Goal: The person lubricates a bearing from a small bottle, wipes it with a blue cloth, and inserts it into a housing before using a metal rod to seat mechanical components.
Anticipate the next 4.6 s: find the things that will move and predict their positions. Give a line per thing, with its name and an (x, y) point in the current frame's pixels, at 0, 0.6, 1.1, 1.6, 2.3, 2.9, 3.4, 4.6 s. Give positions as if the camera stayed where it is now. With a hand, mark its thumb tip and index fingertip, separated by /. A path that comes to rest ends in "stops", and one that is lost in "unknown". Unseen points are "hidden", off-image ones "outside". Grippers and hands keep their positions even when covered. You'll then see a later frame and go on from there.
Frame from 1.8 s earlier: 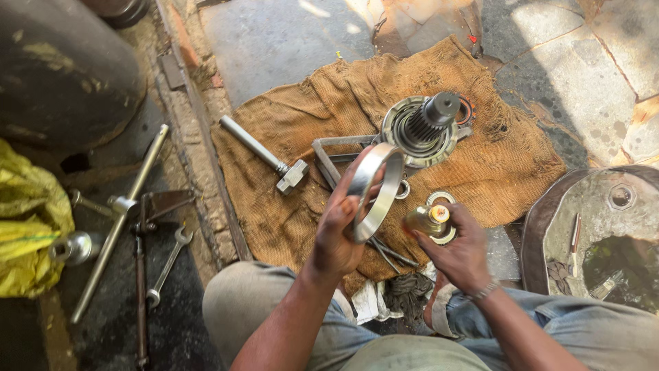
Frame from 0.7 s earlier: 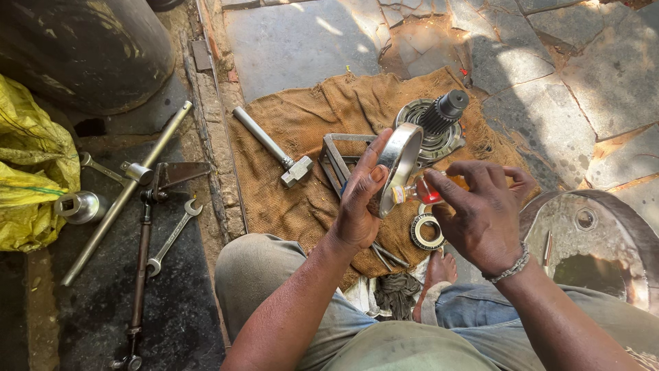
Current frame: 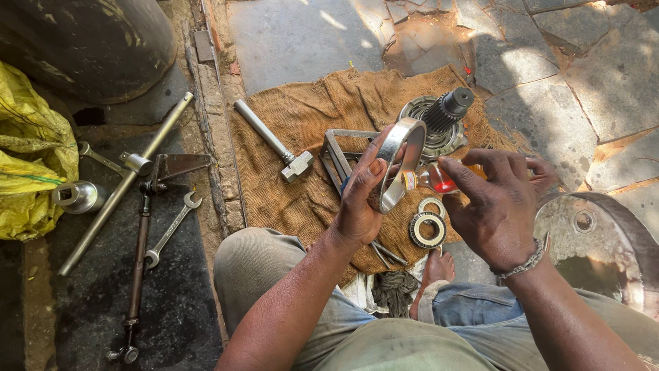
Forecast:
small clear oil bottle: (438, 178) (438, 179) (438, 180) (438, 179) (442, 176) (440, 175) (440, 174) (412, 213)
right hand: (445, 199)/(440, 165) (448, 198)/(441, 164) (444, 199)/(440, 165) (446, 198)/(440, 165) (444, 196)/(444, 163) (441, 195)/(441, 163) (444, 192)/(442, 161) (398, 217)/(409, 215)

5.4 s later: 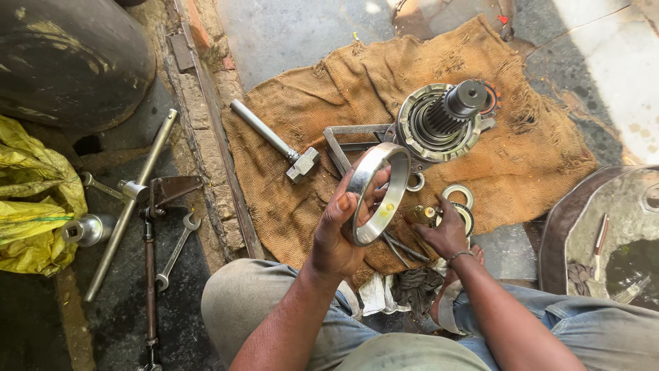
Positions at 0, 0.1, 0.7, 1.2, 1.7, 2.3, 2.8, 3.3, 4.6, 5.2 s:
shiny steel bearing race ring: (378, 194) (378, 195) (388, 206) (385, 205) (385, 204) (394, 227) (397, 214) (396, 209) (390, 202) (390, 216)
small clear oil bottle: (424, 214) (423, 222) (423, 222) (423, 222) (423, 222) (423, 222) (423, 222) hidden (422, 217) (464, 225)
left hand: (346, 202)/(375, 154) (342, 200)/(378, 159) (359, 209)/(387, 160) (358, 206)/(382, 160) (357, 201)/(384, 160) (387, 218)/(414, 179) (361, 202)/(410, 187) (370, 209)/(392, 164) (371, 199)/(389, 165) (380, 202)/(403, 179)
right hand: (412, 225)/(438, 196) (432, 212)/(456, 193) (411, 243)/(391, 209) (403, 247)/(387, 208) (384, 275)/(374, 224) (408, 221)/(392, 178) (440, 190)/(479, 133) (413, 242)/(398, 207) (403, 224)/(422, 213) (450, 236)/(476, 198)

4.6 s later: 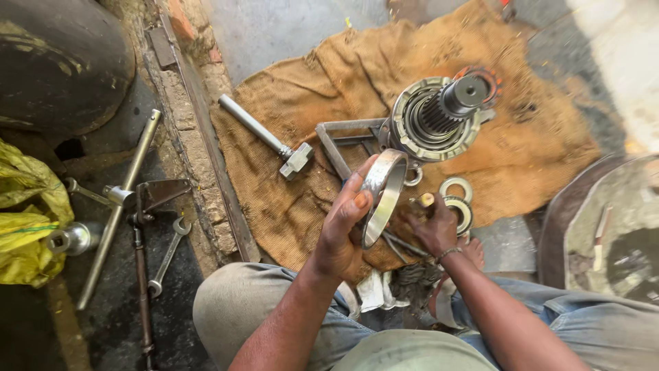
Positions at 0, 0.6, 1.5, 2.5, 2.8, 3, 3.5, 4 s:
shiny steel bearing race ring: (383, 199) (384, 214) (381, 204) (390, 201) stops
small clear oil bottle: (422, 205) (466, 214) (450, 198) (445, 201) stops
left hand: (361, 199)/(383, 157) (371, 202)/(398, 173) (359, 192)/(399, 162) stops
right hand: (403, 213)/(423, 201) (448, 233)/(477, 194) (455, 216)/(453, 192) (454, 219)/(448, 198) (454, 220)/(447, 199) (455, 221)/(447, 199) (453, 219)/(445, 199) (449, 216)/(444, 198)

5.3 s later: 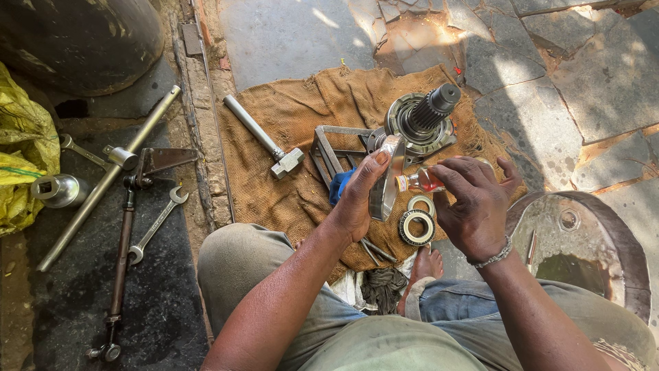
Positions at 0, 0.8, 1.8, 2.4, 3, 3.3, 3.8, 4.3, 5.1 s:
left hand: (380, 157)/(396, 150) (380, 156)/(397, 150) (378, 158)/(396, 151) (374, 154)/(393, 160) (374, 155)/(389, 160) (373, 154)/(390, 158) (372, 155)/(389, 159) (371, 156)/(384, 163) (369, 152)/(393, 162)
right hand: (433, 191)/(431, 172) (436, 191)/(432, 171) (436, 189)/(442, 162) (431, 199)/(432, 177) (431, 198)/(430, 176) (429, 199)/(428, 177) (430, 199)/(427, 177) (428, 200)/(425, 178) (428, 193)/(437, 167)

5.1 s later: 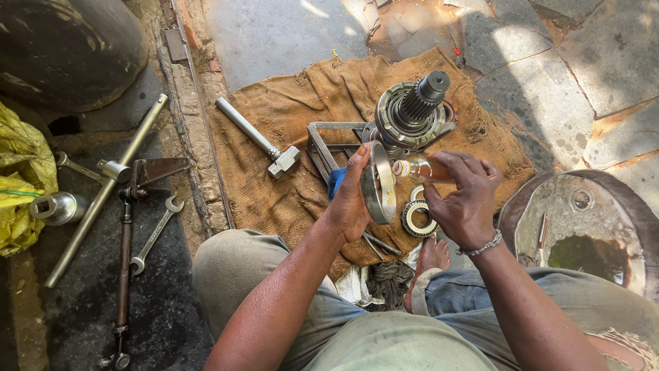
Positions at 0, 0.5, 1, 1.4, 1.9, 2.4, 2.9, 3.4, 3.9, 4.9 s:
shiny steel bearing race ring: (378, 182) (381, 183) (382, 184) (381, 185) (379, 185) (380, 185) (381, 185) (381, 185) (371, 184) (387, 195)
small clear oil bottle: (428, 170) (424, 174) (423, 174) (422, 173) (421, 173) (421, 174) (421, 175) (417, 186) (397, 205) hidden
left hand: (360, 147)/(389, 154) (360, 147)/(393, 161) (363, 152)/(382, 156) (365, 152)/(379, 152) (363, 153)/(373, 157) (366, 153)/(380, 159) (366, 155)/(377, 163) (367, 153)/(388, 156) (359, 157)/(377, 171) (385, 172)/(398, 181)
right hand: (425, 184)/(433, 157) (428, 185)/(425, 166) (426, 188)/(423, 165) (427, 189)/(423, 165) (427, 186)/(421, 164) (428, 188)/(421, 165) (427, 189)/(421, 168) (409, 191)/(424, 176) (389, 202)/(402, 198) (417, 202)/(391, 179)

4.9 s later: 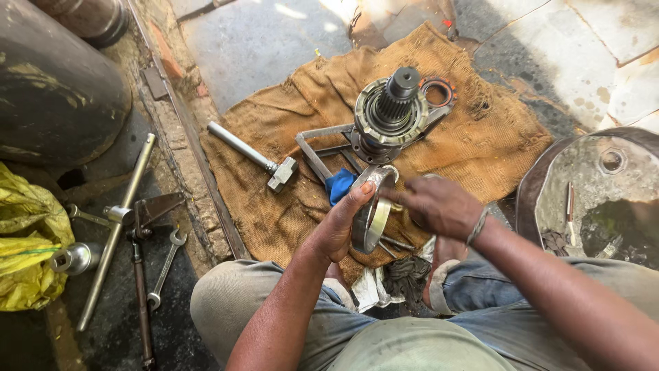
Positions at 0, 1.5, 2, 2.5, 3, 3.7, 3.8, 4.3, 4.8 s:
shiny steel bearing race ring: (373, 209) (384, 205) (364, 196) (363, 198) (365, 199) stops
left hand: (365, 188)/(383, 191) (372, 204)/(389, 174) (344, 180)/(367, 166) (345, 178)/(369, 171) (349, 178)/(374, 174) (358, 186)/(375, 182) (361, 190)/(376, 173) (355, 189)/(372, 179) (360, 194)/(379, 164)
right hand: (411, 206)/(377, 189) (378, 229)/(424, 144) (410, 236)/(404, 211) (401, 219)/(376, 194) (392, 267)/(366, 232) (378, 283)/(362, 228) (372, 294)/(358, 230) (410, 229)/(374, 199) (376, 292)/(361, 228)

